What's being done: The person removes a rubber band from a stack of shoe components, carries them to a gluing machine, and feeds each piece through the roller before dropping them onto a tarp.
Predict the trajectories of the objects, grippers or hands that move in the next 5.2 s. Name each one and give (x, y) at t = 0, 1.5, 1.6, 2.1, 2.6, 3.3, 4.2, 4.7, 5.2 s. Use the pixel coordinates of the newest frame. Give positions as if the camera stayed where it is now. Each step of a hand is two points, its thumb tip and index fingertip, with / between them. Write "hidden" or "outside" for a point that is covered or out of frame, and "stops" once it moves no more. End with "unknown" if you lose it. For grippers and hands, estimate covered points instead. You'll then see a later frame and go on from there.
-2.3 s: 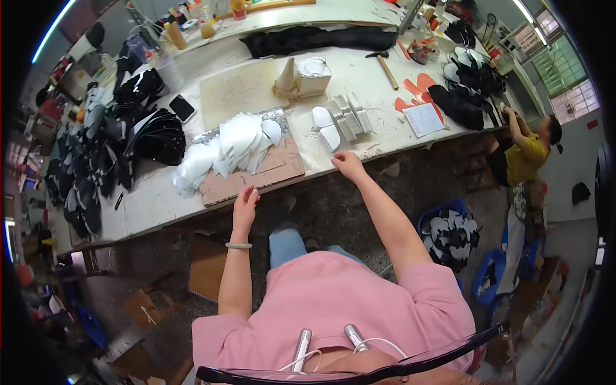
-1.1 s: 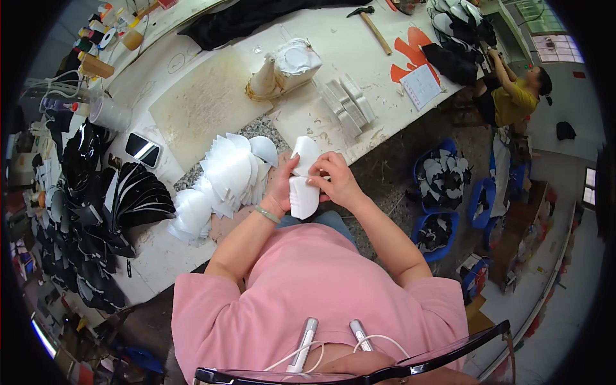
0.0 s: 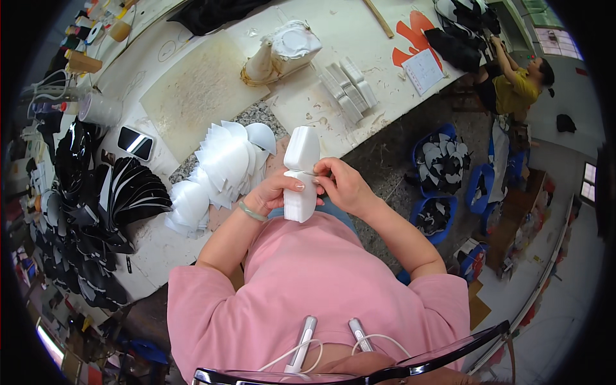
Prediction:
stack of white shoe components: (300, 174) (269, 183) (257, 169) (266, 163) (380, 164) (447, 266) (470, 304) (485, 284) (489, 282)
thin rubber band: (303, 172) (351, 117) (324, 117) hidden hidden hidden hidden hidden hidden
left hand: (300, 185)/(321, 172) (272, 213)/(287, 185) (265, 194)/(277, 167) (268, 181)/(287, 163) (378, 180)/(384, 174) (450, 272)/(445, 268) (474, 306)/(467, 306) (488, 286)/(482, 285) (492, 285)/(487, 283)
right hand: (322, 178)/(322, 170) (357, 114)/(358, 116) (328, 118)/(333, 114) (301, 127)/(300, 103) (518, 333)/(520, 338) (479, 374)/(479, 377) (457, 379)/(457, 377) (462, 310)/(460, 309) (451, 320)/(449, 322)

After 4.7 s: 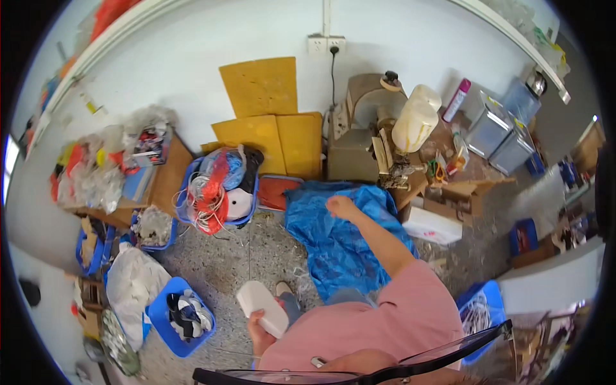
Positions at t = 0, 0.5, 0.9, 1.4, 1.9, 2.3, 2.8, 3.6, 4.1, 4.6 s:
stack of white shoe components: (262, 308) (219, 241) (241, 188) (276, 151) (292, 144) (290, 148) (281, 136) (295, 140) (291, 134) (285, 140)
white notched shoe piece: hidden hidden hidden hidden hidden (302, 138) (347, 142) (374, 145) hidden hidden
white notched shoe piece: hidden hidden hidden hidden hidden hidden hidden hidden (349, 157) (373, 162)
left hand: (260, 314)/(269, 300) (214, 241)/(225, 238) (234, 187)/(246, 189) (268, 153)/(280, 156) (285, 146)/(298, 149) (286, 147)/(300, 152) (277, 133)/(290, 142) (294, 138)/(305, 146) (287, 132)/(303, 138) (282, 136)/(296, 145)
right hand: (324, 204)/(325, 205) (331, 145)/(335, 142) (334, 143)/(338, 140) (269, 156)/(283, 162) (289, 153)/(294, 158) (299, 157)/(301, 166) (344, 157)/(338, 159) (293, 148)/(300, 156) (344, 168)/(340, 174) (345, 162)/(339, 169)

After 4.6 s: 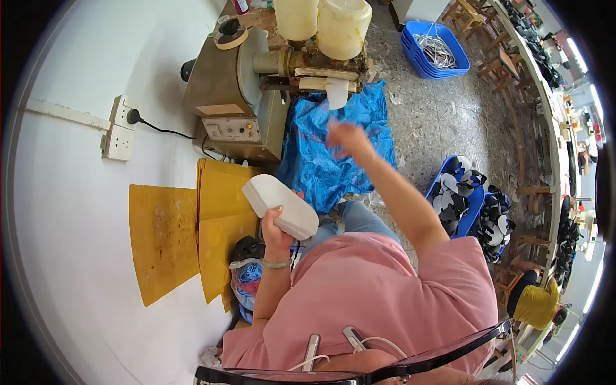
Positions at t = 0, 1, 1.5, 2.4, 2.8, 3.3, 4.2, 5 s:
stack of white shoe components: (280, 206) (279, 211) (281, 210) (274, 217) (273, 212) (278, 203) (278, 207) (276, 215)
white notched shoe piece: hidden (322, 107) (322, 141) stops
white notched shoe piece: hidden hidden hidden (333, 107) (334, 93) (333, 84) hidden hidden
white notched shoe piece: hidden hidden hidden hidden hidden (291, 189) (320, 87) hidden
left hand: (278, 209)/(284, 191) (275, 215)/(279, 195) (278, 209)/(279, 193) (272, 217)/(274, 200) (269, 215)/(273, 196) (280, 204)/(280, 188) (278, 210)/(276, 194) (275, 218)/(280, 200)
right hand: (331, 127)/(327, 138) (327, 116)/(324, 122) (302, 181)/(306, 179) (342, 113)/(338, 121) (339, 101)/(334, 109) (307, 201)/(313, 194) (300, 195)/(308, 194) (345, 101)/(343, 108)

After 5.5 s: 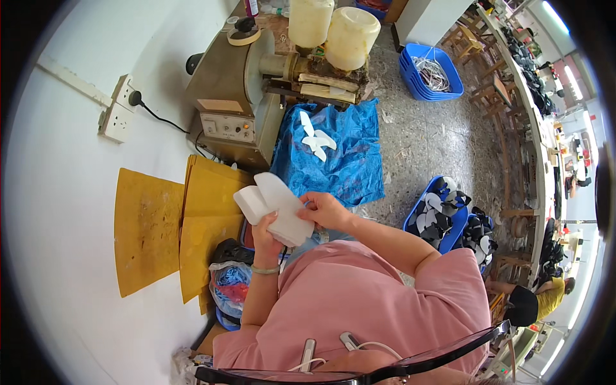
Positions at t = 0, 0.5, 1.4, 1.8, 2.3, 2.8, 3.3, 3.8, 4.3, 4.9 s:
stack of white shoe components: (271, 215) (265, 219) (269, 214) (265, 220) (263, 220) (264, 220) (264, 219) (262, 209) (286, 210) (277, 185)
white notched shoe piece: (283, 202) (315, 103) hidden hidden hidden hidden hidden hidden hidden hidden
white notched shoe piece: hidden hidden (337, 121) (327, 107) (330, 109) hidden hidden hidden hidden hidden
white notched shoe piece: hidden hidden hidden hidden hidden (331, 116) (335, 103) hidden hidden hidden
white notched shoe piece: hidden hidden hidden hidden hidden hidden hidden (316, 124) (319, 98) hidden
left hand: (271, 215)/(272, 201) (262, 218)/(267, 204) (268, 212)/(269, 198) (263, 223)/(262, 204) (262, 224)/(263, 205) (263, 224)/(263, 205) (263, 221)/(261, 205) (264, 208)/(264, 194) (289, 211)/(281, 198) (280, 183)/(282, 174)
right hand: (299, 209)/(301, 207) (317, 110)/(314, 116) (340, 129)/(336, 138) (331, 111)/(329, 119) (333, 120)/(330, 126) (337, 125)/(332, 130) (338, 112)/(332, 122) (319, 140)/(318, 148) (315, 132)/(312, 140) (336, 137)/(332, 143)

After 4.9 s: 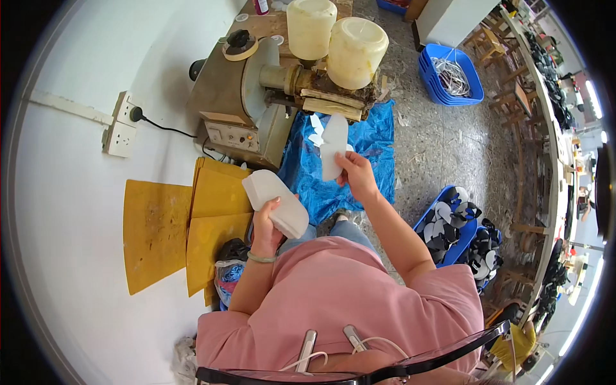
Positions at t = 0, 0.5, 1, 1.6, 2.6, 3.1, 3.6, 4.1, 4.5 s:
stack of white shoe components: (275, 203) (275, 195) (263, 195) (271, 196) (267, 192) (266, 200) (265, 195) (268, 197) (260, 196)
white notched shoe piece: (334, 146) (339, 117) hidden hidden hidden hidden hidden hidden hidden
white notched shoe piece: hidden hidden (320, 132) (323, 107) hidden hidden hidden hidden hidden
white notched shoe piece: hidden hidden hidden (283, 184) (341, 110) hidden hidden hidden hidden
white notched shoe piece: hidden hidden hidden hidden (297, 161) (320, 113) hidden hidden hidden
white notched shoe piece: hidden hidden hidden hidden hidden hidden (330, 141) (338, 117) hidden
white notched shoe piece: hidden hidden hidden hidden hidden hidden hidden (278, 194) (319, 131)
left hand: (278, 202)/(282, 191) (275, 196)/(277, 185) (258, 191)/(274, 184) (272, 192)/(277, 181) (265, 189)/(277, 180) (265, 195)/(268, 183) (261, 189)/(275, 183) (268, 191)/(269, 181) (257, 189)/(270, 182)
right hand: (338, 157)/(333, 162) (315, 178)/(316, 185) (323, 146)/(319, 154) (297, 194)/(299, 191) (307, 181)/(308, 181) (309, 150)/(310, 157) (333, 154)/(331, 160) (301, 193)/(303, 192) (323, 141)/(321, 146)

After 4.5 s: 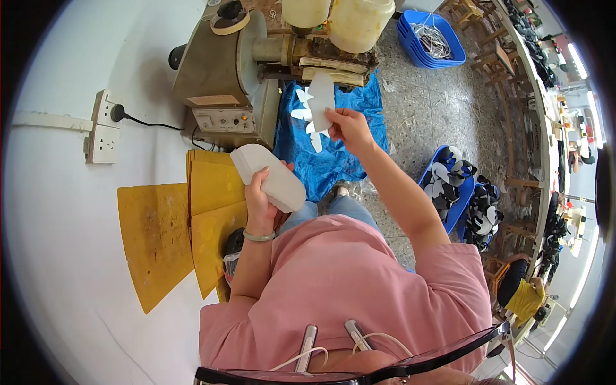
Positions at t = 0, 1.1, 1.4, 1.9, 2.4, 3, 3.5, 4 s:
white notched shoe piece: hidden hidden (303, 124) (318, 83) hidden hidden hidden hidden
white notched shoe piece: hidden hidden hidden hidden hidden (338, 106) (344, 85) hidden
left hand: (265, 170)/(277, 161) (277, 168)/(275, 158) (267, 163)/(278, 155) (268, 170)/(265, 160) (261, 165)/(269, 156) (265, 168)/(268, 158) (278, 172)/(276, 163) (270, 172)/(278, 162)
right hand: (327, 111)/(326, 117) (338, 118)/(336, 123) (315, 139)/(314, 142) (312, 132)/(312, 141) (348, 112)/(346, 117) (348, 119)/(344, 123) (321, 159)/(321, 164) (325, 118)/(321, 125)

